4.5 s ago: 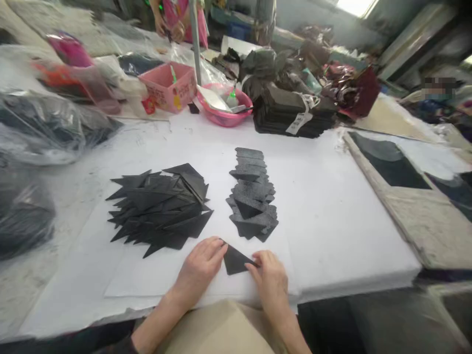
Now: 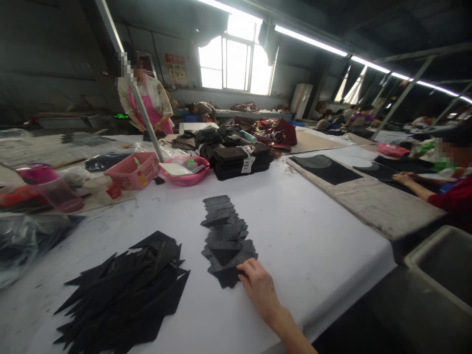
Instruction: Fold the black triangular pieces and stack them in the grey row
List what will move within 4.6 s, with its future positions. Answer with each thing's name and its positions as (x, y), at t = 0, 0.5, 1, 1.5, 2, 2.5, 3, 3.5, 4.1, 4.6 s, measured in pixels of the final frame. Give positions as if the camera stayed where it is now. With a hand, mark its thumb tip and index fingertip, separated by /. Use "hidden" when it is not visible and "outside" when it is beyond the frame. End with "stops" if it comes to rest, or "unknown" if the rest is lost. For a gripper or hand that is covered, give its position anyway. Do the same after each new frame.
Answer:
black triangular piece: hidden hidden hidden hidden (227, 275) (233, 273) (233, 273) (236, 271) (229, 282) (227, 270)
black triangular piece with grey edge: (223, 254) (223, 254) (223, 254) (223, 254) (227, 253) (228, 253) (229, 253) (228, 253) (232, 266) (228, 259)
right hand: (245, 276)/(237, 272) (230, 255)/(228, 244) (227, 256)/(230, 248) (228, 256)/(230, 251) (234, 259)/(230, 248) (237, 252)/(239, 246) (237, 252)/(240, 247) (231, 252)/(235, 242) (238, 266)/(242, 261) (239, 260)/(239, 258)

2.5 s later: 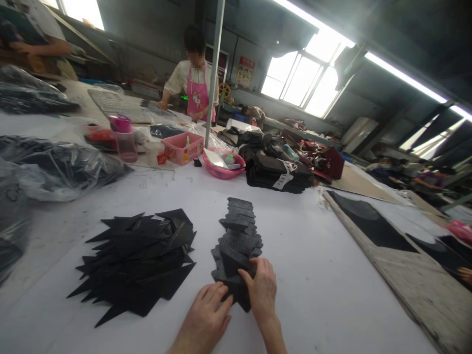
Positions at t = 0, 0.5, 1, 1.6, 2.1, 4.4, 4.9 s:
black triangular piece: (236, 289) (237, 290) (240, 289) (229, 298) (232, 283) hidden hidden
black triangular piece with grey edge: (234, 262) (235, 262) (235, 262) (235, 280) (233, 269) hidden (233, 295)
left hand: (219, 309)/(234, 297) (221, 307)/(235, 296) (223, 305)/(238, 292) (219, 299)/(222, 302) (217, 285)/(229, 274) unknown
right hand: (246, 268)/(250, 263) (245, 268)/(251, 265) (243, 267)/(248, 258) (247, 287)/(249, 282) (249, 280)/(246, 276) unknown

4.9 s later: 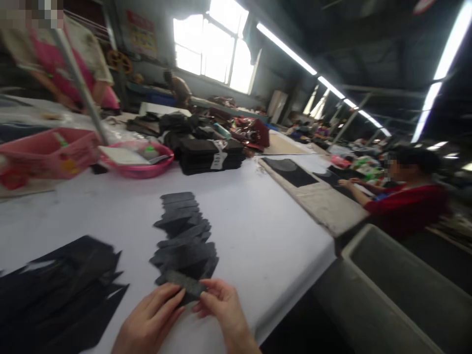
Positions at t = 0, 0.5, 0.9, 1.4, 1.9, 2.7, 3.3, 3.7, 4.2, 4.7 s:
black triangular piece: hidden (185, 300) (181, 300) (86, 306) hidden hidden hidden hidden hidden hidden
black triangular piece with grey edge: (185, 286) (181, 286) (180, 285) (181, 285) outside outside outside stops
right hand: (198, 295)/(196, 286) (197, 294)/(197, 289) (189, 290)/(198, 280) (191, 288)/(198, 279) (186, 315)/(188, 315) (154, 352)/(152, 345) outside stops

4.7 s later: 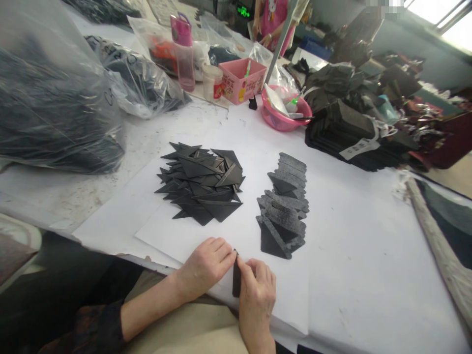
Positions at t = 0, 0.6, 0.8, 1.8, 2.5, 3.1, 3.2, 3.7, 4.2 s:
black triangular piece with grey edge: (237, 274) (233, 266) (236, 268) (238, 270) (242, 273) (245, 274) (246, 274) (247, 273) (247, 270)
left hand: (232, 256)/(234, 256) (231, 249)/(236, 245) (230, 251)/(236, 246) (231, 257)/(241, 250) (234, 263)/(245, 256) (237, 270)/(248, 262) (239, 269)/(248, 263) (244, 275)/(252, 268) (248, 280)/(255, 274)
right hand: (244, 267)/(237, 258) (241, 255)/(235, 248) (247, 262)/(240, 257) (252, 273)/(246, 267) (256, 285)/(250, 273) (261, 289)/(254, 280) (262, 290)/(254, 280) (263, 291)/(259, 288) (267, 295)/(261, 290)

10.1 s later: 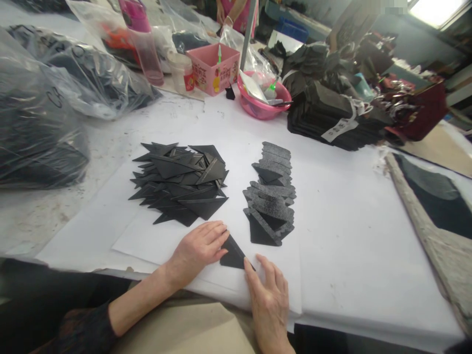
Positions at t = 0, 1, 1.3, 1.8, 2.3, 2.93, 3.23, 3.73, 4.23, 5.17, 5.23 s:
black triangular piece with grey edge: (234, 255) (234, 255) (237, 254) (240, 260) (242, 263) (224, 248) hidden hidden hidden hidden hidden
black triangular piece with grey edge: (262, 229) (262, 229) (262, 229) (262, 229) (262, 229) (262, 229) (259, 229) (244, 259) (241, 262) stops
left hand: (224, 245)/(230, 235) (224, 245)/(230, 233) (227, 249)/(232, 233) (234, 250)/(228, 250) (232, 255)/(222, 258) (206, 236)/(187, 243) unknown
right hand: (253, 275)/(245, 261) (250, 264)/(252, 262) (255, 263)/(257, 257) (259, 261)/(258, 256) (268, 254)/(259, 259) (263, 244)/(254, 250) (265, 232)/(271, 223) (256, 254)/(250, 251) (248, 254)/(243, 249) (248, 259)/(239, 249) (248, 260)/(240, 249)

